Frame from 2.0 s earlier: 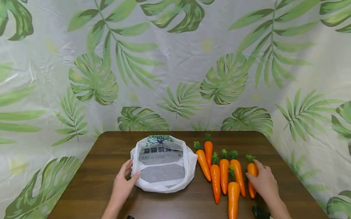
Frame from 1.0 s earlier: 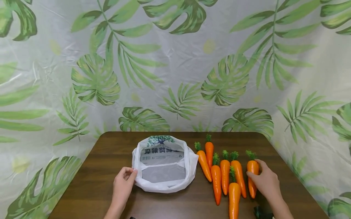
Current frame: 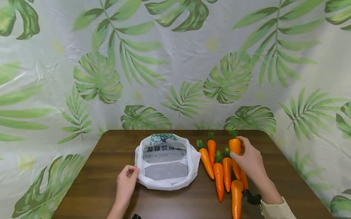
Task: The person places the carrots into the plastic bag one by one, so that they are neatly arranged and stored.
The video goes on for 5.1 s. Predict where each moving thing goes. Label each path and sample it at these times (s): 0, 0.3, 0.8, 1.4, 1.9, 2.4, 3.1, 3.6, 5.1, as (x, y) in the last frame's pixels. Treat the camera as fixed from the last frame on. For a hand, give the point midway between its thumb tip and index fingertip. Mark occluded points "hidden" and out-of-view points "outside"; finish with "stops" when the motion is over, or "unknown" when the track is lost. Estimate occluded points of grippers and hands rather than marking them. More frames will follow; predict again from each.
orange toy carrot: (235, 155) (224, 150) (204, 146) (177, 152) (167, 161) (167, 169) (168, 176) (169, 179) (171, 175)
right hand: (236, 143) (224, 141) (204, 137) (177, 143) (165, 156) (167, 168) (168, 174) (167, 176) (196, 149)

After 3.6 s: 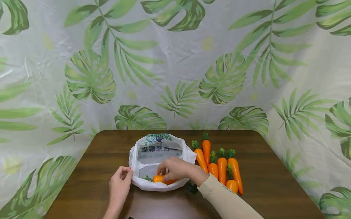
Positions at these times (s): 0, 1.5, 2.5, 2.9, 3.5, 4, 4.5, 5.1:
orange toy carrot: (235, 173) (235, 173) (235, 173) (235, 173) (235, 170) (236, 170) (235, 167) (235, 160)
right hand: (163, 176) (192, 150) (229, 158) (233, 162) (235, 164) (238, 162) (238, 159) (234, 154)

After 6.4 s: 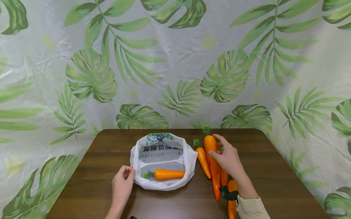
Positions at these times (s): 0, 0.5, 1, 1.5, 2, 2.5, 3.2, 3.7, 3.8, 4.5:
orange toy carrot: (212, 151) (194, 150) (181, 149) (169, 152) (164, 160) (164, 166) (163, 171) (166, 171) stops
right hand: (213, 143) (196, 142) (181, 141) (169, 145) (164, 157) (165, 163) (165, 167) (163, 163) (164, 161) (175, 152)

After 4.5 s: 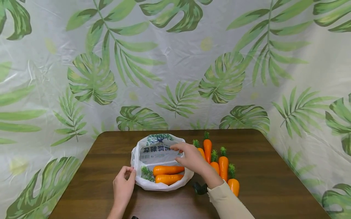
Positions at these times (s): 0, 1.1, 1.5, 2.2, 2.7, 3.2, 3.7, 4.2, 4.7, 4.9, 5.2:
orange toy carrot: (234, 188) (234, 188) (234, 188) (234, 188) (232, 195) (237, 195) (239, 191) (235, 186) (231, 178) (227, 175) (224, 172)
right hand: (175, 152) (215, 155) (225, 163) (231, 177) (228, 178) (233, 176) (234, 172) (233, 165) (227, 160) (225, 158) (222, 156)

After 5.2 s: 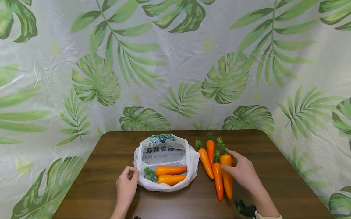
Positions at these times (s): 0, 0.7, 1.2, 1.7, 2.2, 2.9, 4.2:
orange toy carrot: (227, 173) (219, 169) (215, 167) (209, 163) (201, 159) (183, 151) (169, 155)
right hand: (225, 157) (216, 153) (211, 153) (205, 152) (197, 150) (180, 143) (164, 152)

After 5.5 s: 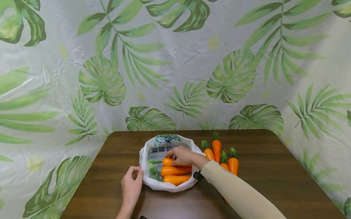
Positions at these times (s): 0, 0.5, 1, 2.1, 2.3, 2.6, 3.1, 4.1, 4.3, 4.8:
orange toy carrot: (233, 167) (233, 167) (233, 167) (233, 167) (233, 167) (233, 167) (233, 167) (241, 176) stops
right hand: (170, 160) (170, 152) (177, 143) (208, 143) (215, 145) (225, 149) (236, 156) (234, 161) (235, 162) (236, 164)

